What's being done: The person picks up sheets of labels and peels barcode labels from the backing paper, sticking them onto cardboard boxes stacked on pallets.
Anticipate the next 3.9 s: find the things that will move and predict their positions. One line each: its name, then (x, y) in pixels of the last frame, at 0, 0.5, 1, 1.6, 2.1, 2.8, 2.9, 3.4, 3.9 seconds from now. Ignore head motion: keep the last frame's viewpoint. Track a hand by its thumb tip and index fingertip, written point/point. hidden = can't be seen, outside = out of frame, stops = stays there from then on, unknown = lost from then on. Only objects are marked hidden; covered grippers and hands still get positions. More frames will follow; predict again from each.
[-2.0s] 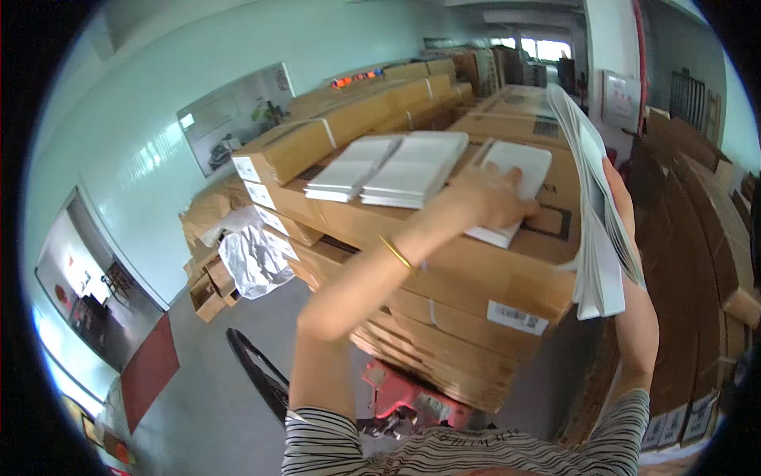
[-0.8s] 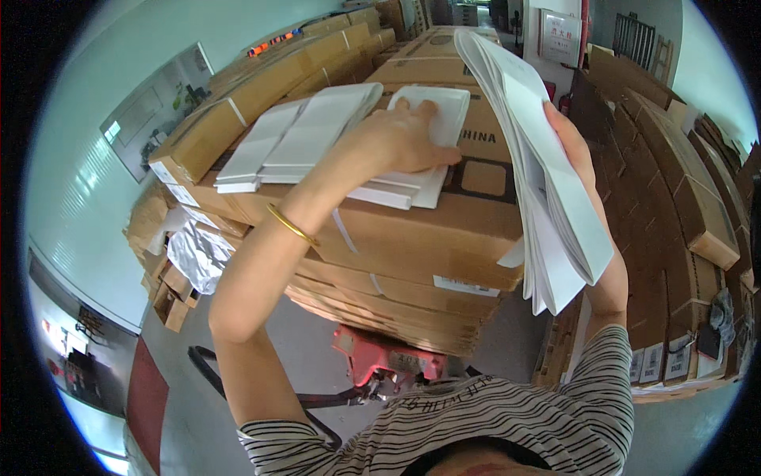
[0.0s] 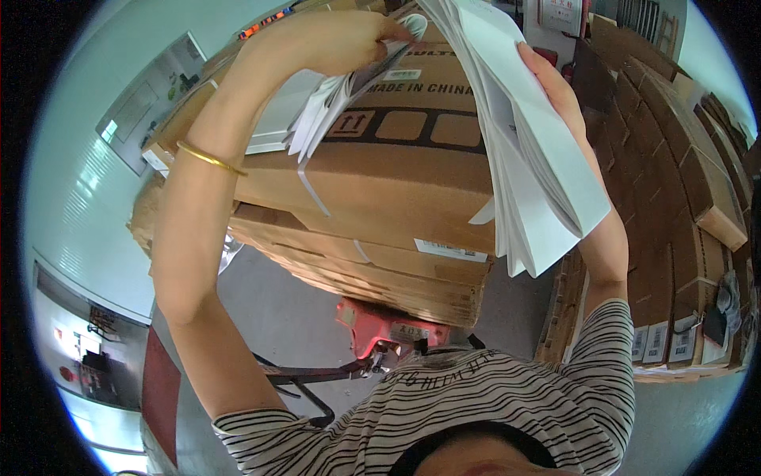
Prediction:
folded strip of white label sheets: (523, 137) (522, 134) (520, 143) (547, 169) (582, 303) (526, 414) (524, 415) (515, 452) (500, 459)
stack of white label sheets: (345, 89) (312, 70) (308, 83) (317, 99) stops
left hand: (372, 52)/(403, 45) (301, 43)/(351, 21) (365, 79)/(383, 66) (446, 37)/outside (587, 317)/(628, 199) (480, 388)/(501, 387) (475, 402)/(496, 401) (489, 432)/(506, 419) (450, 452)/(476, 429)
right hand: (524, 51)/(493, 62) (525, 47)/(492, 55) (521, 45)/(486, 55) (557, 85)/(505, 93) (622, 252)/(568, 252) (566, 425)/(547, 414) (558, 430)/(546, 418) (539, 462)/(531, 450) (526, 455)/(519, 449)

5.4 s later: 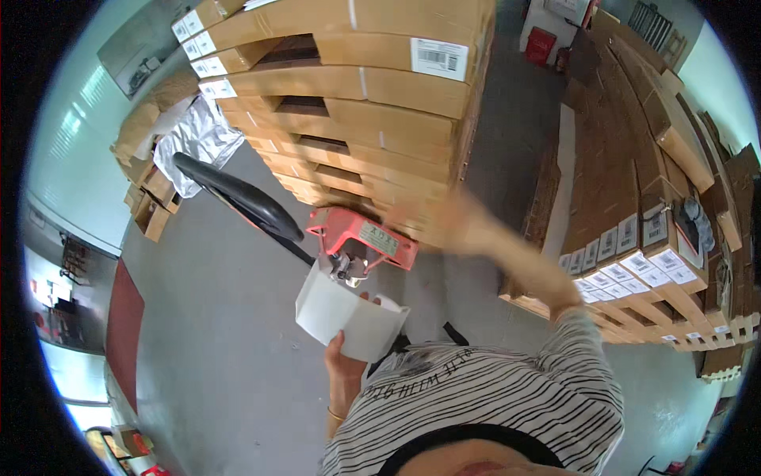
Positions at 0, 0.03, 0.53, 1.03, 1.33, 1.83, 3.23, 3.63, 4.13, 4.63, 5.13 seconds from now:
folded strip of white label sheets: (347, 317) (359, 313) (436, 326) (437, 339) (454, 334) (531, 360) (526, 357) (479, 373) (454, 381) (468, 392) (533, 408)
white barcode label: hidden hidden hidden hidden hidden hidden (522, 378) (474, 393) (446, 400) (457, 409) (519, 424)
left hand: (337, 335)/(349, 302) (347, 331)/(360, 298) (357, 313)/(369, 287) (324, 316)/(331, 294) (321, 315)/(317, 295) (497, 381)/(502, 324) (516, 370)/(514, 329) (464, 388)/(472, 351) (438, 388)/(454, 382) (455, 396)/(470, 397) (514, 412)/(534, 409)
right hand: (448, 166)/(434, 144) (432, 250)/(412, 221) (491, 352)/(480, 331) (510, 358)/(500, 348) (538, 340)/(529, 329) (554, 334)/(542, 328) (541, 381)/(549, 357) (488, 399)/(498, 379) (464, 409)/(454, 397) (478, 410)/(463, 399) (538, 427)/(527, 420)

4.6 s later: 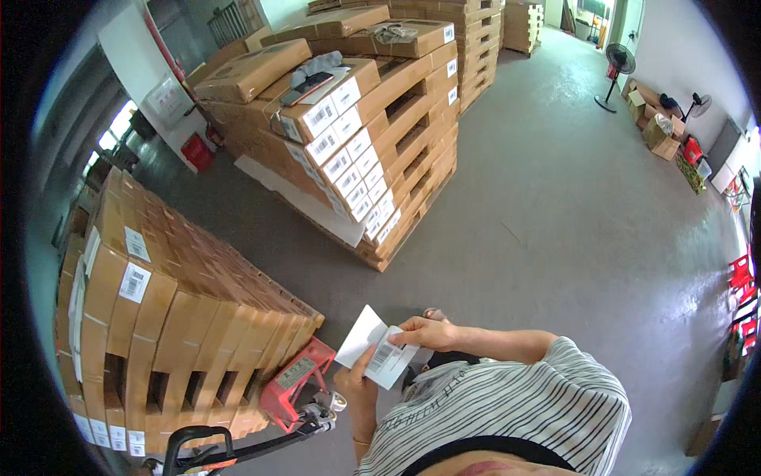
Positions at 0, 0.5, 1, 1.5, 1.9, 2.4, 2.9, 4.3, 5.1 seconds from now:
folded strip of white label sheets: (371, 345) (411, 277) (416, 199) (326, 214) (273, 237) (217, 235) (187, 204) (198, 98) (224, 74)
white barcode label: (390, 357) (428, 292) (441, 207) (350, 221) (289, 241) (231, 232) (195, 204) (199, 102) (214, 82)
left hand: (377, 357)/(374, 345) (418, 295)/(415, 275) (420, 215)/(417, 199) (336, 227)/(331, 214) (277, 251)/(274, 235) (229, 246)/(224, 241) (200, 214)/(198, 214) (203, 108)/(204, 108) (218, 88)/(222, 83)
right hand: (391, 338)/(387, 348) (433, 271)/(427, 282) (455, 187)/(444, 193) (362, 207)/(354, 206) (293, 226)/(289, 217) (227, 217)/(224, 216) (193, 187)/(188, 187) (210, 84)/(212, 84) (212, 74)/(218, 72)

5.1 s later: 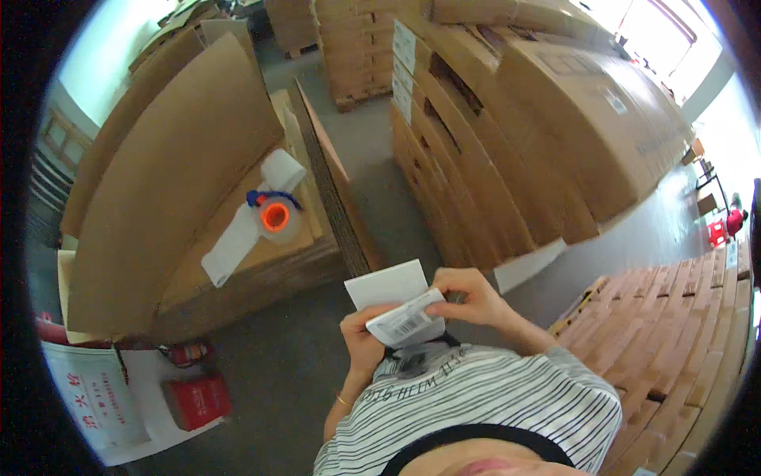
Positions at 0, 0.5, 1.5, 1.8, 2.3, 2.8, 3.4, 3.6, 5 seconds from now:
folded strip of white label sheets: (392, 297) (386, 265) (431, 283) (444, 276) (450, 275) (491, 266) (509, 258) (509, 262) (443, 185)
white barcode label: (407, 320) (396, 290) (429, 302) (445, 291) (444, 292) (484, 284) (504, 277) (503, 285) (587, 342)
left hand: (393, 319)/(395, 308) (387, 290)/(391, 281) (408, 293)/(419, 288) (427, 281)/(436, 277) (429, 285)/(437, 280) (467, 276)/(476, 271) (484, 270)/(489, 263) (483, 280)/(489, 272) (438, 191)/(442, 179)
right hand: (429, 313)/(428, 303) (416, 280)/(421, 271) (452, 312)/(462, 312) (472, 302)/(475, 301) (473, 304)/(481, 299) (519, 288)/(524, 274) (537, 277)/(538, 263) (534, 286)/(538, 269) (626, 340)/(629, 331)

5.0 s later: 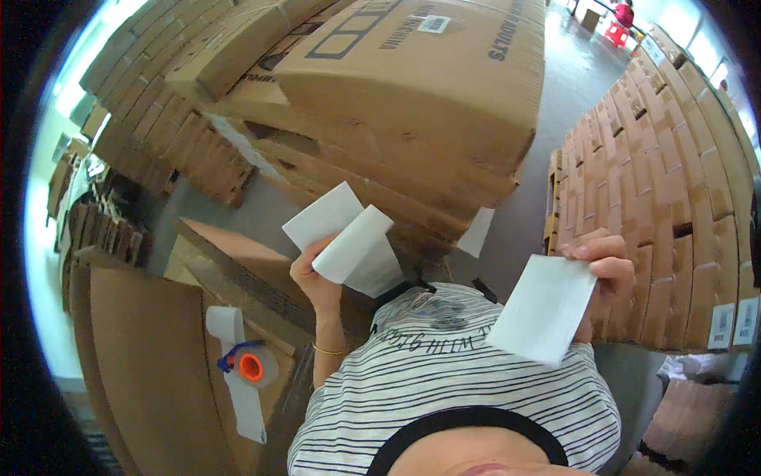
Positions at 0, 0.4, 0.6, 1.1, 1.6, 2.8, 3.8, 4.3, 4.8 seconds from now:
folded strip of white label sheets: (345, 238) (373, 273) (376, 278) (358, 266) (235, 220) (172, 157) (207, 65) (219, 61) (225, 59)
white barcode label: (543, 308) (566, 279) (571, 266) (541, 258) (439, 234) (141, 107) (224, 55) (230, 53) (233, 55)
left hand: (345, 246)/(340, 234) (367, 281)/(365, 270) (371, 284)/(368, 273) (357, 272)/(352, 262) (219, 234)/(212, 229) (171, 158)/(171, 158) (209, 63)/(212, 59) (230, 53)/(228, 50) (237, 51)/(232, 50)
right hand: (585, 282)/(587, 266) (594, 283)/(619, 263) (590, 277)/(627, 267) (561, 268)/(598, 254) (454, 229)/(460, 207) (150, 104)/(149, 94) (214, 59)/(205, 53) stops

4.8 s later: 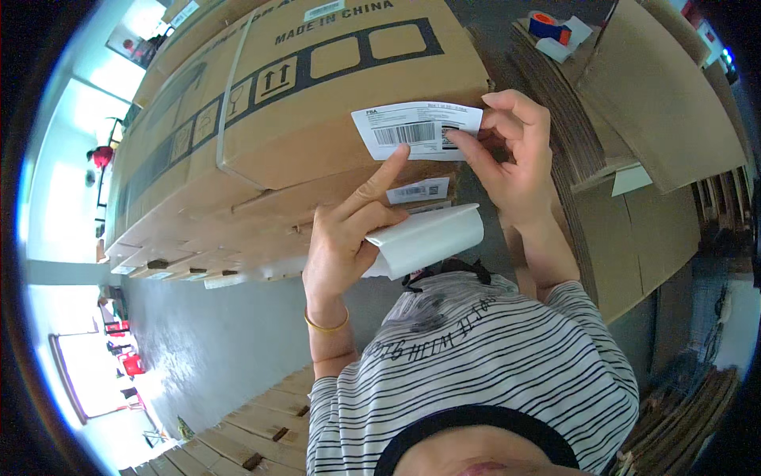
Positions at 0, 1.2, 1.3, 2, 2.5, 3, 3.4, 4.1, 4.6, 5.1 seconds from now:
folded strip of white label sheets: (426, 238) (403, 312) (403, 306) (373, 268) (414, 287) (403, 243) (452, 233) (583, 166) (564, 128) (554, 129)
white barcode label: (416, 132) (401, 122) (406, 123) (409, 125) (409, 125) (409, 125) (409, 125) (409, 125) hidden hidden
white barcode label: hidden hidden hidden hidden (411, 274) (412, 258) (473, 238) (456, 83) (460, 69) (453, 72)
left hand: (386, 226)/(393, 219) (392, 298)/(397, 293) (382, 298)/(392, 294) (369, 265)/(355, 247) (379, 257)/(377, 248) (385, 244)/(383, 238) (420, 252)/(417, 242) (559, 178)/(562, 165) (542, 133)/(544, 124) (529, 137)/(535, 126)
right hand: (454, 138)/(486, 93) (448, 145)/(421, 135) (477, 133)/(448, 124) (425, 274)/(413, 248) (499, 304)/(482, 272) (448, 250)/(447, 218) (544, 187)/(539, 181) (460, 66)/(435, 15) (449, 65)/(428, 25) (444, 74)/(429, 27)

